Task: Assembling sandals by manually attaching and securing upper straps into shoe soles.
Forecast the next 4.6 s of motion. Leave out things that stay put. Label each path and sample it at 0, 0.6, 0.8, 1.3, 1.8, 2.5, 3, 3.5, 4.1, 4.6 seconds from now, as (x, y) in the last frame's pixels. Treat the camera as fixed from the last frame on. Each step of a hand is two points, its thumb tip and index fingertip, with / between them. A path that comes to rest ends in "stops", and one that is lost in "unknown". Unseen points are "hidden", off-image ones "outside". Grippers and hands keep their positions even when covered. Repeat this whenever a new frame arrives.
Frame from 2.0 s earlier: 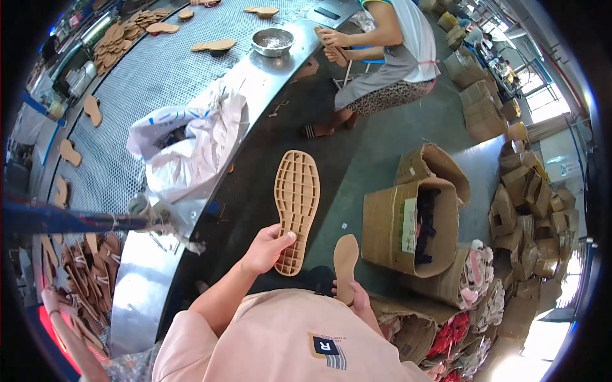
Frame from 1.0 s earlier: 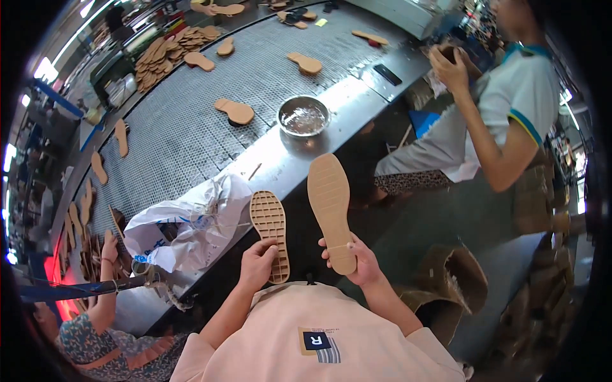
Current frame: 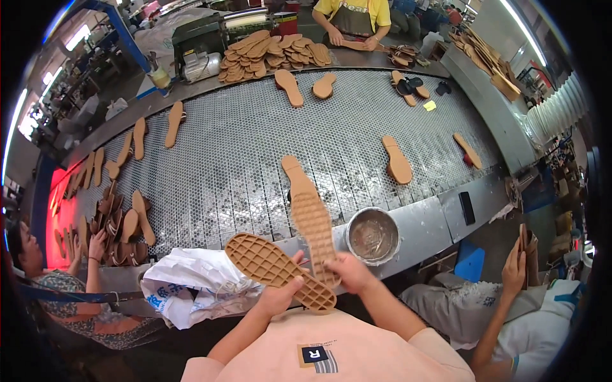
tan shoe sole with grid pattern: (315, 234) (400, 112) (400, 107) (408, 104) (413, 105) (413, 103) (410, 96) (447, 54) stops
tan shoe sole with grid pattern: (279, 271) (277, 265) (285, 253) (305, 239) (320, 233) (338, 227) (346, 226) (356, 211) (400, 119) (409, 105)
left hand: (300, 278)/(303, 263) (272, 271)/(277, 262) (279, 267)/(280, 257) (291, 265)/(289, 252) (300, 262)/(297, 250) (317, 262)/(310, 249) (321, 262)/(315, 248) (323, 242)/(317, 229) (345, 250)/(336, 242) (340, 250)/(334, 245)
right hand: (325, 258)/(316, 257) (383, 127)/(378, 125) (385, 122)/(379, 121) (392, 122)/(387, 121) (397, 121)/(392, 119) (399, 115)/(393, 114) (399, 106)/(392, 108) (344, 225)/(332, 227) (377, 137)/(372, 141) (391, 114)/(386, 116)

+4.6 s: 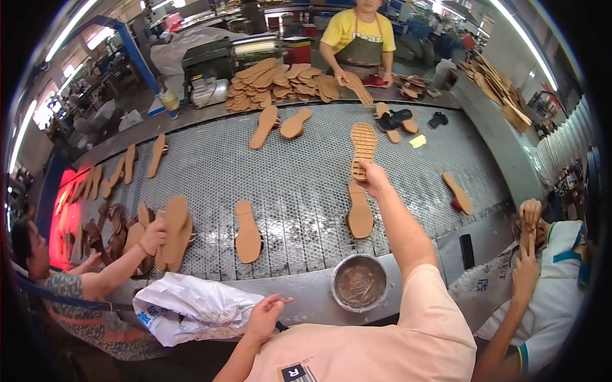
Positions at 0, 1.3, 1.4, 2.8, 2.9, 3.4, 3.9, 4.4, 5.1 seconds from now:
tan shoe sole with grid pattern: (362, 152) (374, 144) (376, 143) (367, 57) (367, 57) (367, 57) hidden hidden hidden
left hand: (277, 304)/(276, 296) (278, 299)/(279, 295) (278, 299)/(279, 295) (303, 312)/(300, 308) (302, 317)/(300, 313) (303, 319)/(302, 318) (308, 327)/(308, 337) (324, 334)/(324, 336) (311, 347)/(309, 343)
right hand: (356, 158)/(351, 161) (372, 151)/(367, 153) (372, 150)/(367, 153) (315, 327)/(306, 325) (320, 325)/(310, 323) (328, 323)/(319, 319) (333, 329)/(324, 324) (350, 328)/(338, 326) (385, 339)/(372, 338)

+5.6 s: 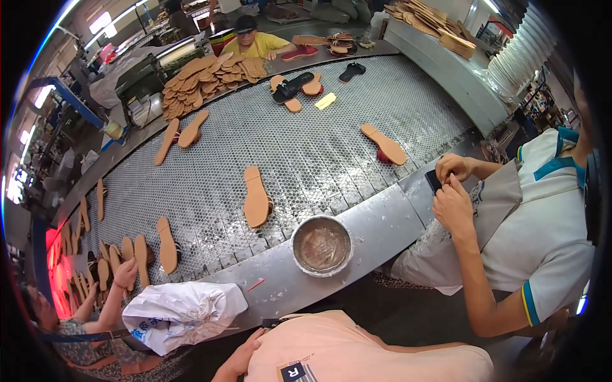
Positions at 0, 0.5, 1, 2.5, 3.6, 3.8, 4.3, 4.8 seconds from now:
left hand: (259, 341)/(263, 331) (263, 342)/(271, 330) (268, 344)/(267, 333) outside/(299, 373) outside/(290, 365) outside/(296, 364) (282, 369)/(292, 343) (280, 334)/(274, 321)
right hand: (357, 329)/(351, 337) (358, 321)/(351, 326) (353, 313)/(351, 305) (357, 315)/(345, 307) (355, 291)/(340, 288) (355, 286)/(341, 284) (358, 280)/(345, 279) (350, 288)/(340, 285)

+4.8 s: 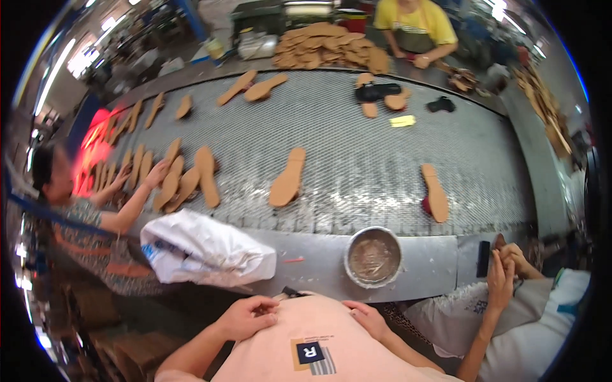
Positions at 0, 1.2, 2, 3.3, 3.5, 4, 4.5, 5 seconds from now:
left hand: (275, 319)/(276, 306) (281, 310)/(291, 300) (294, 312)/(303, 302) (310, 312)/(318, 304) (312, 311)/(320, 303) (319, 311)/(327, 303) (327, 311)/(333, 303) (332, 310)/(338, 303)
right hand: (349, 312)/(343, 304) (353, 313)/(347, 305) (363, 315)/(358, 305) (378, 314)/(373, 306) (381, 313)/(375, 305) (386, 312)/(380, 302) (389, 313)/(383, 303) (393, 310)/(387, 302)

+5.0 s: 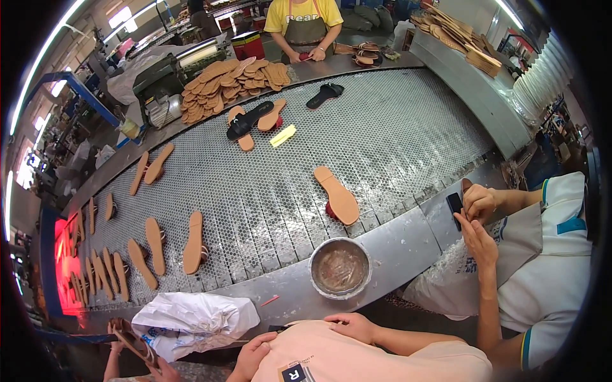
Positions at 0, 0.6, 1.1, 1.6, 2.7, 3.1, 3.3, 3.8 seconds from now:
left hand: (265, 344)/(273, 336) (271, 342)/(279, 335) (274, 341)/(282, 335) (278, 337)/(287, 330) (288, 347)/(294, 334) (291, 348)/(297, 335) (294, 347)/(301, 335) (297, 345)/(303, 334)
right hand: (329, 328)/(325, 320) (335, 326)/(330, 319) (339, 325)/(333, 318) (351, 333)/(346, 325) (352, 331)/(346, 324) (354, 331)/(349, 324) (357, 334)/(352, 325) (359, 332)/(354, 324)

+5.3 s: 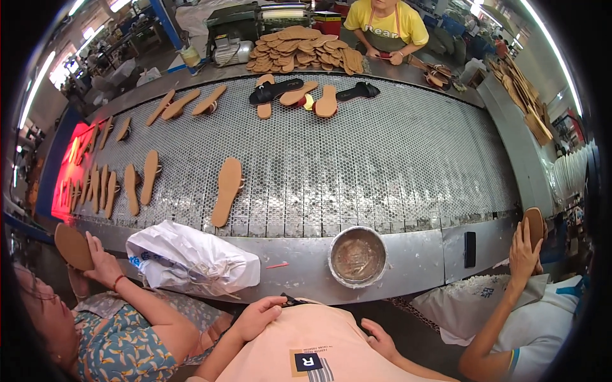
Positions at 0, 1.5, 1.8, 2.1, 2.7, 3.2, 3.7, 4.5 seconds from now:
left hand: (280, 309)/(285, 301) (295, 323)/(299, 316) (272, 336)/(281, 330) (265, 351)/(275, 346) (264, 360)/(275, 356) (312, 364)/(317, 357) (344, 357)/(341, 350) (336, 336)/(334, 338)
right hand: (362, 339)/(361, 325) (357, 352)/(350, 343) (340, 366)/(338, 355) (337, 377)/(336, 366) (341, 376)/(341, 366) (367, 376)/(365, 367) (378, 368)/(371, 360) (377, 333)/(380, 334)

